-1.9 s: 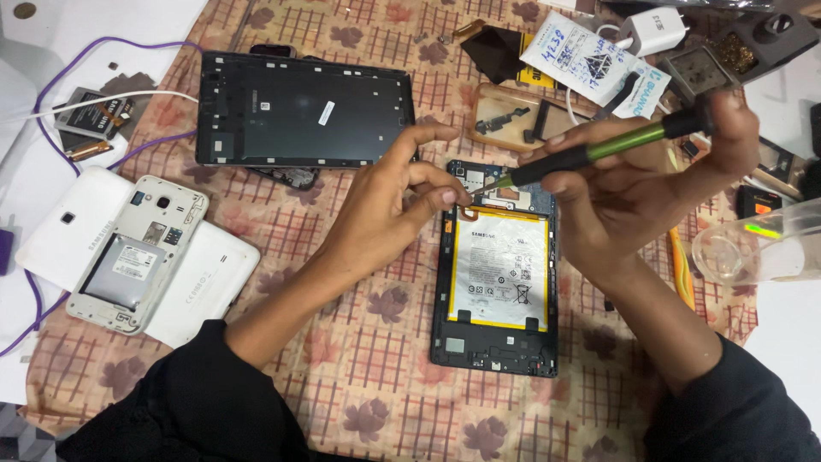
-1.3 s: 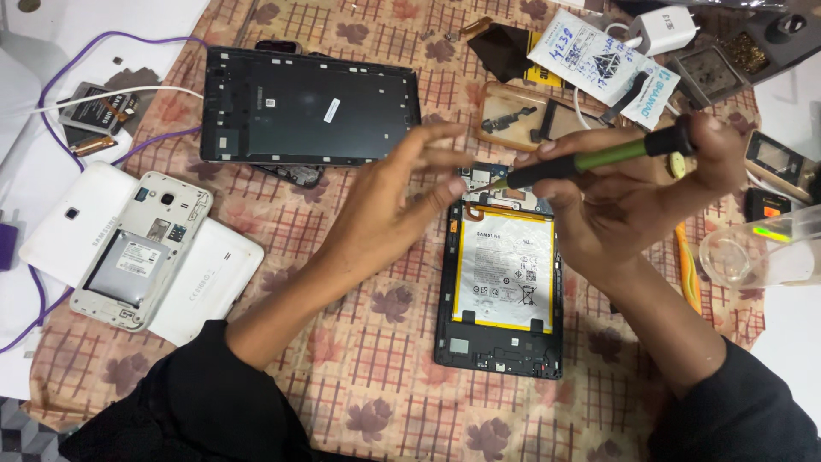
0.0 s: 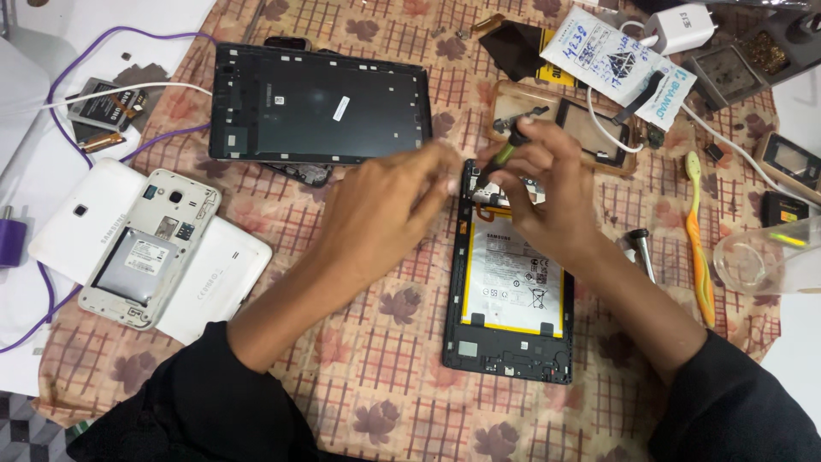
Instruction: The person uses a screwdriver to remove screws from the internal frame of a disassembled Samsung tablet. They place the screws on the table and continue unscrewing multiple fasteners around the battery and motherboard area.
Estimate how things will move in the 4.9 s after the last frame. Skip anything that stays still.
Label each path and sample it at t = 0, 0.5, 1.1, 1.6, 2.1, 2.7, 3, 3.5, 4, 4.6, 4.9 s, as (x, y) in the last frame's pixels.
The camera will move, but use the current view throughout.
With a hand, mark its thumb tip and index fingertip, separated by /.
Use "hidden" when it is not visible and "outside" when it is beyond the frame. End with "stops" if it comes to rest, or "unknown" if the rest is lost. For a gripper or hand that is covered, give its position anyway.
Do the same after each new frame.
left hand: (439, 183)/(450, 173) (391, 220)/(398, 221) (401, 225)/(407, 232) (398, 205)/(430, 190) (412, 203)/(437, 196) (414, 196)/(443, 188) (421, 202)/(444, 186) (427, 201)/(444, 179) (430, 199)/(443, 179) (410, 216)/(425, 210) (436, 235)/(439, 226)
right hand: (494, 170)/(530, 124) (495, 176)/(533, 128) (486, 171)/(531, 126) (489, 163)/(539, 120) (486, 172)/(519, 128) (486, 181)/(522, 134) (483, 185)/(518, 132) (482, 175)/(531, 126) (484, 171)/(529, 122) (471, 184)/(519, 138) (482, 180)/(511, 141)

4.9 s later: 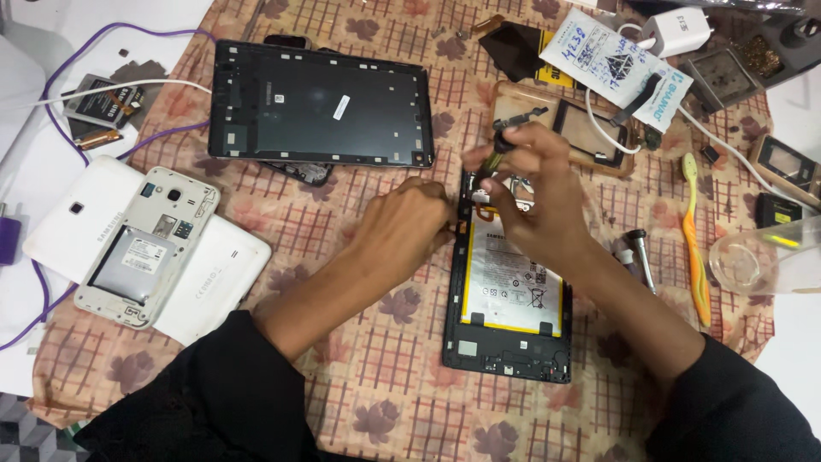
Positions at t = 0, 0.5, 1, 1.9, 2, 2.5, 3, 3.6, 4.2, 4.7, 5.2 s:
green and black precision screwdriver: (490, 164) (499, 166) (502, 164) (547, 144) (578, 149) (579, 160) (569, 167) (523, 143) (505, 135) (500, 140) (505, 128)
left hand: (438, 234)/(440, 226) (442, 242)/(444, 225) (440, 245)/(444, 226) (460, 196)/(453, 171) (461, 191)/(453, 168) (464, 184)/(460, 167) (455, 173)/(459, 159) (422, 138)/(427, 119) (378, 188)/(386, 190) (375, 198)/(379, 195) (428, 198)/(431, 173)
right hand: (485, 180)/(515, 140) (474, 177)/(522, 124) (477, 185)/(525, 132) (509, 162)/(613, 112) (528, 161)/(664, 122) (531, 169)/(672, 137) (524, 174)/(656, 148) (498, 163)/(560, 109) (502, 154)/(537, 112) (477, 155)/(525, 104) (478, 160)/(534, 104)

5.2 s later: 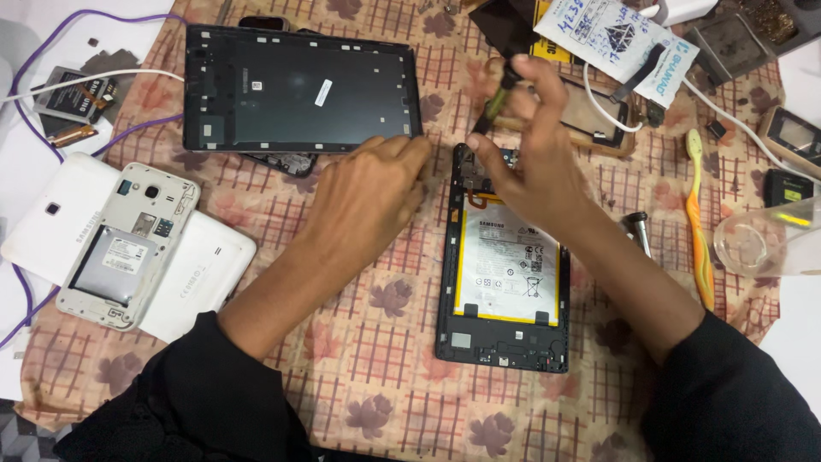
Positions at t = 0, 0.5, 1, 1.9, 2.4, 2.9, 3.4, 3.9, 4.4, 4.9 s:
green and black precision screwdriver: (491, 109) (487, 126) (489, 109) (494, 105) (483, 131) (491, 110) (493, 131) (483, 118) (561, 99) (546, 121)
left hand: (412, 186)/(415, 160) (418, 179)/(420, 160) (407, 176)/(427, 151) (395, 179)/(428, 150) (382, 190)/(426, 156) (410, 182)/(432, 152) (415, 186)/(429, 163) (415, 196)/(434, 171) (431, 176)/(441, 136) (439, 179)/(441, 128)
right hand: (465, 144)/(520, 82) (465, 155)/(518, 84) (479, 140)/(517, 74) (484, 129)/(525, 68) (473, 136)/(512, 80) (483, 136)/(520, 75) (463, 145)/(518, 85) (476, 148)/(517, 84) (517, 122)/(641, 53) (504, 148)/(626, 73)

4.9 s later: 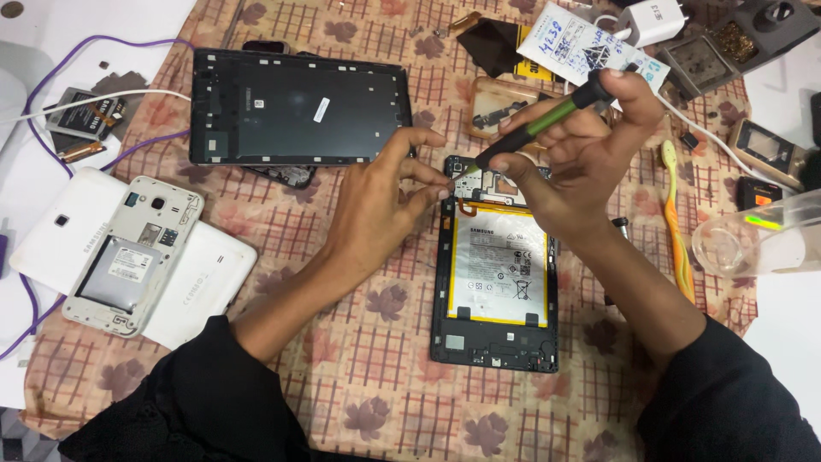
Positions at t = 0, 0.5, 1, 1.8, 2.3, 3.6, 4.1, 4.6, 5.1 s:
green and black precision screwdriver: (532, 130) (528, 136) (524, 139) (529, 116) (517, 124) (518, 117) (519, 125) (523, 113) (508, 124)
left hand: (435, 187)/(436, 139) (440, 189)/(439, 140) (442, 189)/(443, 145) (439, 172)/(432, 126) (439, 170)/(430, 123) (479, 269)/(476, 202) (477, 263)/(471, 205) (477, 265)/(464, 205) (497, 299)/(493, 234)
right hand: (495, 156)/(600, 85) (493, 161)/(597, 97) (493, 162)/(588, 98) (510, 126)/(560, 72) (500, 134)/(543, 80) (509, 133)/(548, 77) (500, 136)/(546, 71) (510, 136)/(552, 79) (494, 145)/(535, 80)

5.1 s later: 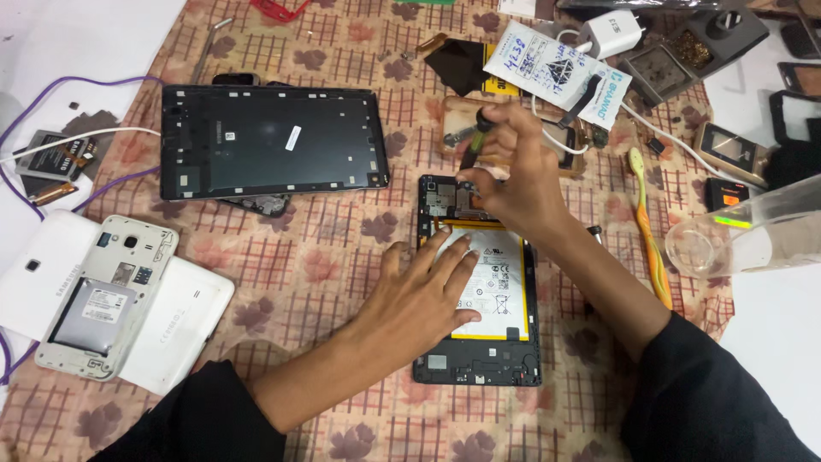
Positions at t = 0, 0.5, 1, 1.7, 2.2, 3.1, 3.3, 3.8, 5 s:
green and black precision screwdriver: (473, 148) (485, 142) (504, 124) (549, 373) (542, 370) (541, 371) (541, 378) (546, 363) (544, 364)
left hand: (476, 319)/(468, 254) (471, 315)/(468, 247) (475, 381)/(481, 277) (449, 397)/(490, 282) (457, 395)/(492, 281) (476, 364)/(492, 279) stops
right hand: (462, 167)/(494, 106) (467, 158)/(508, 98) (490, 134)/(540, 67) (531, 394)/(578, 359) (529, 397)/(566, 367) (538, 393)/(560, 370) (537, 396)/(563, 376) (545, 385)/(575, 358) (545, 385)/(572, 351)

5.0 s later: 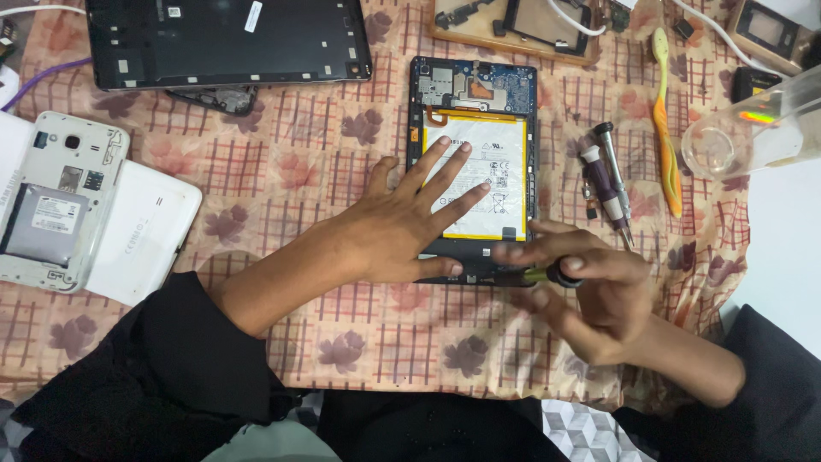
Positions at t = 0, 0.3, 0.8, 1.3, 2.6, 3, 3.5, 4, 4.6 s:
green and black precision screwdriver: (531, 276) (534, 276) (526, 277) (527, 278) (652, 254) (614, 232) (608, 232) (610, 233) (572, 270)
left hand: (459, 273)/(479, 186) (459, 274)/(479, 187) (460, 275)/(481, 186) (458, 279)/(482, 186) (454, 271)/(459, 271) (461, 271)/(459, 267) (463, 280)/(471, 273) (459, 272)/(464, 266) (461, 282)/(464, 267)
right hand: (530, 297)/(565, 262) (534, 293)/(575, 266) (520, 304)/(554, 270) (515, 308)/(557, 276) (639, 262)/(753, 232) (610, 250)/(683, 207) (608, 249)/(680, 210) (606, 250)/(682, 210) (573, 301)/(630, 242)

